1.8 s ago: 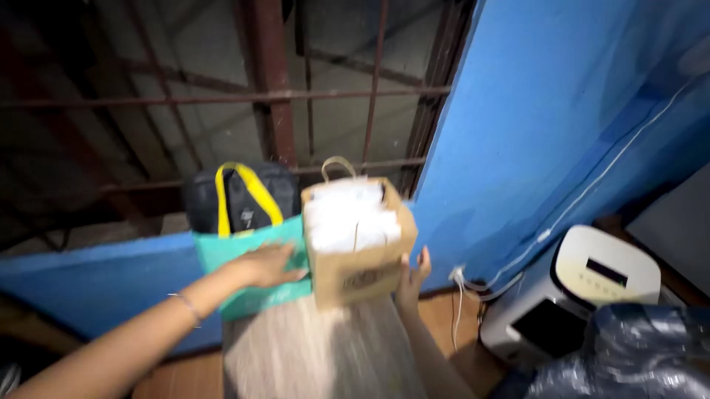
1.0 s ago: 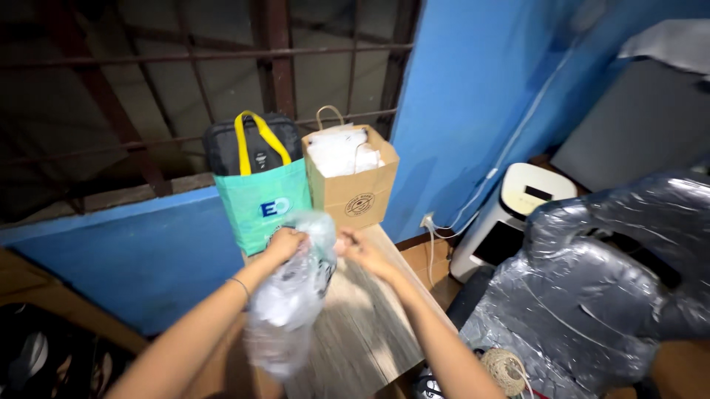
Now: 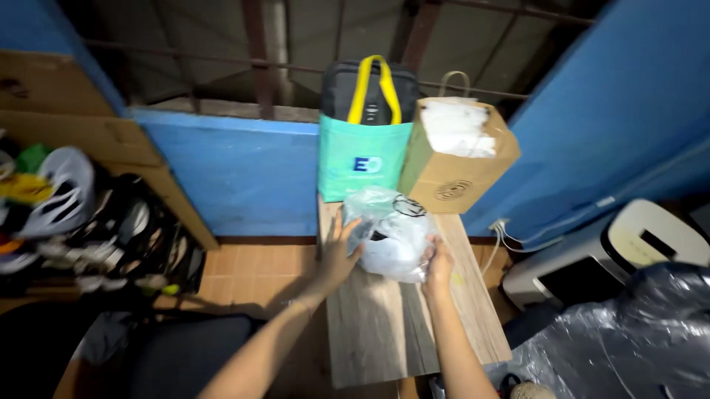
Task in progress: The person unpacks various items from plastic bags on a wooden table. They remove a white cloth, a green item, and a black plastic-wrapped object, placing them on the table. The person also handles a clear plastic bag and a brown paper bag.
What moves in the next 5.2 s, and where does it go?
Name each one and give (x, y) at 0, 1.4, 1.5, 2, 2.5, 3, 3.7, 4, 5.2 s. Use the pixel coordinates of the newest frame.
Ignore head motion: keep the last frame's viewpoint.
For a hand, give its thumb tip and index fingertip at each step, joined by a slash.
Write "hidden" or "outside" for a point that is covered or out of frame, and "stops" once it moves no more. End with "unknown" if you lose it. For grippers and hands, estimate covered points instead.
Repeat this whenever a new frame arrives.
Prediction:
clear plastic bag with black print: (390, 234) (393, 199) (393, 194) (355, 199) (291, 233) (158, 279) stops
white plastic bag with handles: hidden (392, 226) (392, 226) (399, 222) (395, 276) (325, 302) (357, 288) (353, 283) (343, 291)
left hand: (362, 247)/(357, 218) (373, 232)/(385, 210) (381, 234)/(394, 206) (408, 217)/(413, 191) (373, 235)/(379, 214) (323, 279)/(336, 252) (364, 194)/(375, 197) (371, 186)/(388, 187) (375, 176)/(380, 180)
right hand: (438, 239)/(428, 239) (421, 251)/(433, 250) (436, 247)/(439, 247) (421, 244)/(429, 219) (430, 300)/(439, 292) (386, 336)/(398, 327) (446, 374)/(454, 362) (443, 356)/(442, 362) (434, 391)/(433, 375)

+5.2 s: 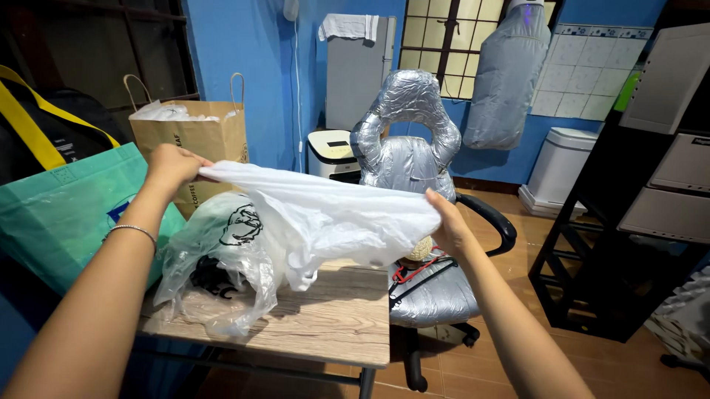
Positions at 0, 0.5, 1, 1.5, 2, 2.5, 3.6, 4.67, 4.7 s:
white plastic bag with handles: (327, 219) (330, 250) (329, 252) (308, 223) (295, 227) (291, 234) (291, 293) (351, 259) (352, 262)
left hand: (201, 166)/(210, 166) (279, 230)/(232, 189) (269, 214)/(274, 211) (200, 183)/(211, 185) (184, 196)/(189, 192) (174, 199)/(168, 194) (248, 244)/(235, 261) (300, 255)/(301, 249) (299, 258)/(301, 252)
right hand: (432, 194)/(417, 200) (404, 226)/(405, 223) (357, 288)/(389, 260) (410, 258)/(421, 251) (406, 257)/(405, 254) (386, 279)/(389, 265) (322, 253)/(324, 254) (380, 275)/(386, 259) (380, 278)/(385, 262)

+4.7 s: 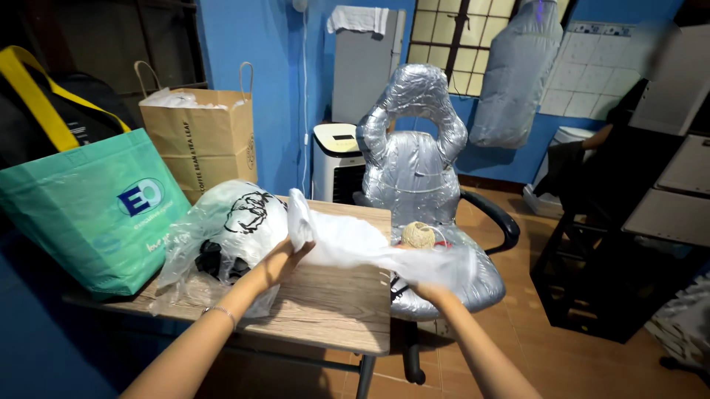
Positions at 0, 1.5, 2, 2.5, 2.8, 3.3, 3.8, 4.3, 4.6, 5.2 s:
white plastic bag with handles: (361, 246) (334, 290) (332, 290) (337, 269) (347, 273) (340, 286) (336, 277) (340, 282) (346, 240) (346, 268)
left hand: (307, 242)/(309, 237) (305, 292)/(289, 282) (298, 284)/(292, 278) (304, 259)/(300, 250) (341, 254)/(318, 241) (356, 289)/(336, 261) (356, 298)/(335, 262) (339, 274)/(321, 262) (326, 245)/(329, 232) (331, 253)/(323, 259)
right hand: (386, 265)/(392, 250) (366, 278)/(371, 254) (345, 272)/(356, 254) (336, 303)/(331, 277) (362, 273)/(349, 265) (357, 276)/(348, 287) (346, 262)/(346, 258) (346, 257)/(359, 254) (367, 243)/(362, 230) (364, 265)/(369, 279)

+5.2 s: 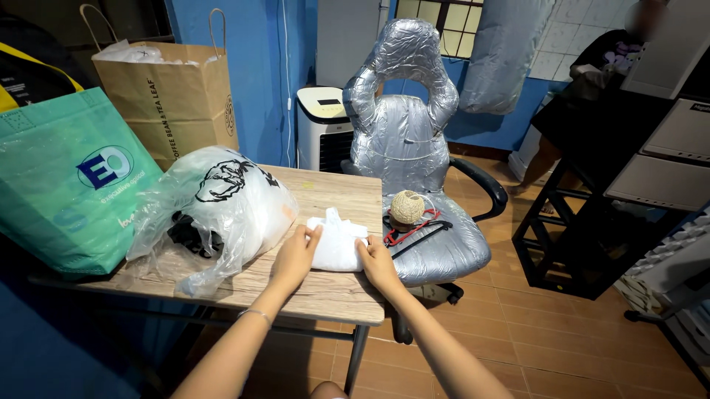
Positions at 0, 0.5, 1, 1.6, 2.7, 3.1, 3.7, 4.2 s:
clear plastic bag with black print: (216, 216) (216, 216) (216, 216) (216, 216) (214, 217) (227, 211) (233, 195) (221, 195)
white plastic bag with handles: (336, 244) (343, 240) (333, 244) (328, 247) (310, 262) stops
left hand: (320, 229)/(312, 236) (334, 234)/(335, 215) (330, 242)/(329, 232) (328, 250)/(325, 227) (204, 218)/(208, 211) (210, 224)/(192, 161) (239, 215)/(249, 184) (229, 213)/(245, 202)
right hand: (356, 241)/(361, 255) (357, 236)/(366, 228) (355, 250)/(341, 230) (338, 255)/(337, 233) (263, 256)/(249, 240) (229, 249)/(250, 193) (266, 202)/(263, 184) (299, 208)/(277, 185)

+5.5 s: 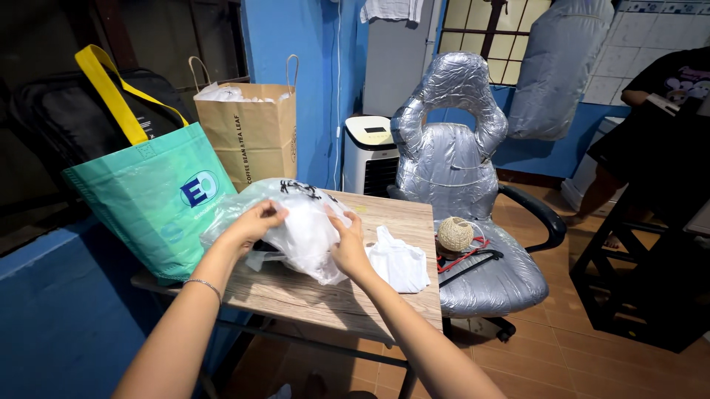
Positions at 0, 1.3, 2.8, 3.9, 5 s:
clear plastic bag with black print: (272, 219) (283, 233) stops
translucent frosted plastic bag: (307, 236) (410, 134) (369, 258) (409, 276) (409, 276)
green and white plastic bag: (249, 215) (249, 215) (249, 215) (256, 244) (397, 193)
left hand: (289, 215)/(285, 216) (248, 181)/(252, 209) (372, 265)/(367, 249) (265, 221)/(249, 216) (324, 178)/(323, 176)
right hand: (338, 249)/(327, 211) (417, 177)/(429, 165) (383, 263)/(388, 247) (343, 237)/(338, 220) (430, 207)/(407, 202)

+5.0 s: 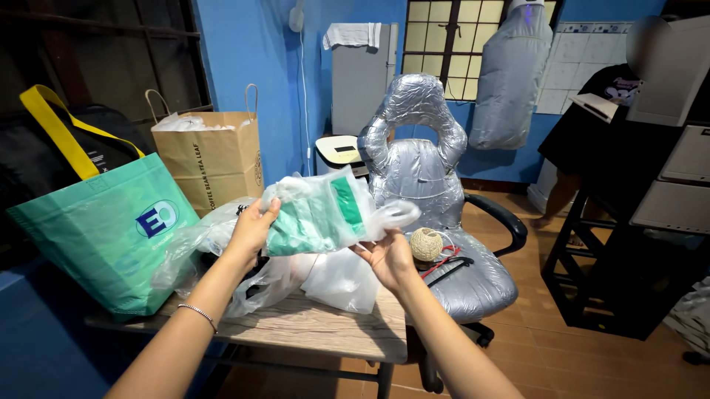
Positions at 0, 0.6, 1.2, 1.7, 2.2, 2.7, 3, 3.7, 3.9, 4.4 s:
green and white plastic bag: (322, 213) (343, 216) (340, 193) (292, 229) (315, 230) (351, 237) (351, 259) (347, 262) (344, 264) (337, 261)
left hand: (281, 201)/(282, 199) (305, 246)/(309, 235) (237, 248)/(243, 238) (288, 213)/(287, 183) (273, 197)/(287, 188) (330, 244)/(318, 228) (341, 278)/(334, 261) (341, 266)/(334, 250) stops
right hand: (387, 221)/(365, 218) (387, 212)/(381, 198) (389, 211)/(381, 208) (361, 197)/(354, 184) (373, 216)/(370, 215) (398, 179)/(393, 169) (341, 260)/(341, 239) (340, 271)/(345, 251) stops

